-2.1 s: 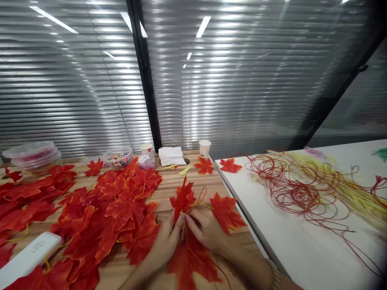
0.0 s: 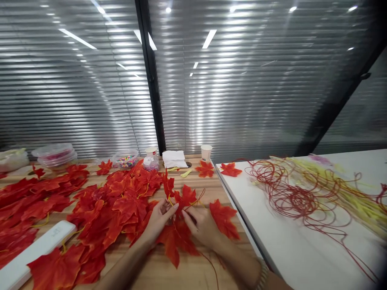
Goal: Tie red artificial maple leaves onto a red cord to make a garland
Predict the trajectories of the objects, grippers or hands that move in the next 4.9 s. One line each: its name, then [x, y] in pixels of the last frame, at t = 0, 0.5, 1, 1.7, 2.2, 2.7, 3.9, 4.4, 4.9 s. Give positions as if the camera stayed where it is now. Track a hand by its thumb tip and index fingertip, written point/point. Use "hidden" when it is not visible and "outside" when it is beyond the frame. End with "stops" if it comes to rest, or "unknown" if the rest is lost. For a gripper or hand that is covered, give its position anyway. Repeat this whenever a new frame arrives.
red garland cord: [212, 264] [215, 278] [212, 272] [217, 283] [214, 287] [218, 283] [221, 274] [215, 284] outside
large red maple leaf: [177, 239] [182, 247] [184, 243] [186, 247] [185, 246] [182, 253] [185, 245] [189, 260] [191, 255]
red maple leaf with yellow stem: [168, 184] [182, 190] [191, 197] [192, 203] [184, 200] [179, 202] [182, 192] [181, 194] [186, 197]
left hand: [179, 205]/[177, 204] [183, 210]/[184, 206] [182, 210]/[184, 201] [185, 215]/[188, 205] [185, 215]/[183, 213] [185, 218]/[179, 226] [185, 215]/[185, 215] [189, 225]/[189, 232] [190, 227]/[191, 230]
right hand: [186, 214]/[183, 219] [188, 212]/[188, 216] [189, 210]/[187, 212] [188, 213]/[187, 216] [184, 213]/[184, 213] [183, 214]/[183, 215] [187, 205]/[184, 206] [197, 196]/[195, 201] [212, 190]/[208, 194]

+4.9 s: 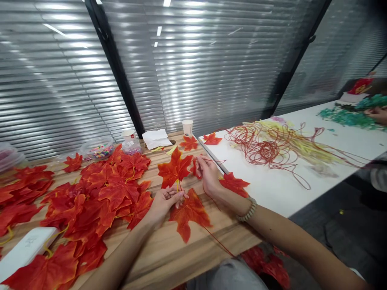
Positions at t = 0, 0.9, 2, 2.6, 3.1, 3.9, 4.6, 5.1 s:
red garland cord: [213, 237] [204, 229] [201, 225] [194, 234] [201, 244] [200, 219] [206, 216] [205, 221]
large red maple leaf: [189, 213] [183, 199] [181, 200] [185, 207] [184, 218] [170, 211] [170, 205] [181, 210]
red maple leaf with yellow stem: [175, 168] [155, 167] [151, 168] [159, 169] [167, 170] [182, 155] [180, 155] [167, 154]
left hand: [184, 193]/[186, 195] [171, 183]/[172, 185] [171, 183]/[171, 184] [176, 184]/[178, 188] [183, 188]/[185, 198] unknown
right hand: [199, 156]/[196, 161] [183, 167]/[179, 168] [179, 177]/[174, 176] [182, 173]/[180, 176] [177, 182]/[176, 180] [185, 167]/[187, 166] [184, 162]/[187, 162] [176, 167]/[177, 164]

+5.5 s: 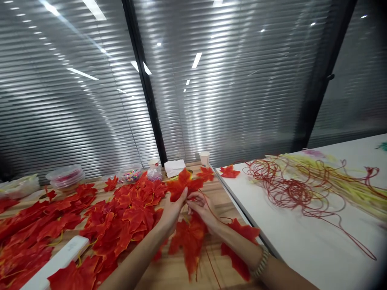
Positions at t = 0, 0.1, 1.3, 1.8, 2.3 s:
red garland cord: [210, 259] [210, 259] hidden [219, 263] [224, 245]
large red maple leaf: [189, 240] [187, 238] [195, 268] [183, 252] [192, 250]
red maple leaf with yellow stem: [184, 184] [186, 182] [204, 213] [183, 196] [178, 194]
left hand: [186, 189]/[188, 189] [186, 186]/[188, 187] [198, 208]/[200, 205] [183, 198]/[186, 201] [178, 196]/[183, 194]

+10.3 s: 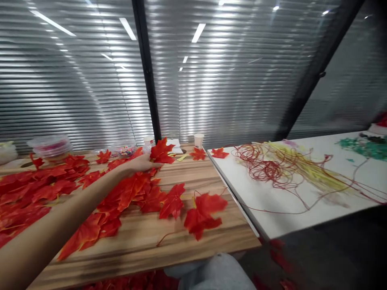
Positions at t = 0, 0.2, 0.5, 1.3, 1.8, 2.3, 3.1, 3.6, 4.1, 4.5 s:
red garland cord: hidden hidden [216, 211] [209, 192] [209, 215] [258, 198] [194, 216] [184, 205] [183, 199] [179, 187]
large red maple leaf: hidden hidden [227, 255] [208, 237] [155, 268] [180, 270] [160, 249] [151, 239] [157, 228] [166, 230]
red maple leaf with yellow stem: hidden hidden [196, 210] [170, 211] [165, 207] [178, 217] [116, 228] [155, 196] [154, 195] [143, 197]
orange-edged red maple leaf: hidden [181, 176] [181, 176] [181, 176] [181, 176] [181, 176] [181, 176] [180, 173] [170, 159] [120, 126]

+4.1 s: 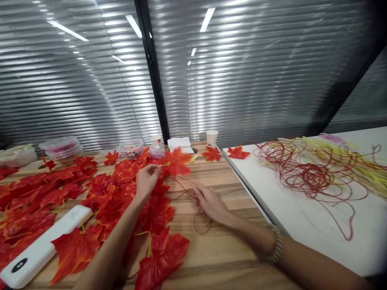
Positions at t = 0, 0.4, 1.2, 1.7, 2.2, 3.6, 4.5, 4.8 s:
red garland cord: [195, 213] [190, 198] [188, 219] stops
large red maple leaf: [162, 256] [172, 258] stops
red maple leaf with yellow stem: [157, 214] [143, 217] [166, 210] [169, 210] stops
orange-edged red maple leaf: [178, 162] [112, 125] [204, 170] [201, 165] [201, 164] [208, 176] stops
left hand: [163, 168]/[163, 169] [125, 156]/[124, 155] [182, 179]/[184, 179] [182, 181]/[184, 183] [181, 181]/[184, 183] [184, 183]/[184, 187] stops
right hand: [194, 189]/[195, 198] [199, 185]/[196, 191] [187, 188]/[187, 196] [187, 186]/[188, 196] [186, 187]/[186, 195] [187, 192]/[180, 192] stops

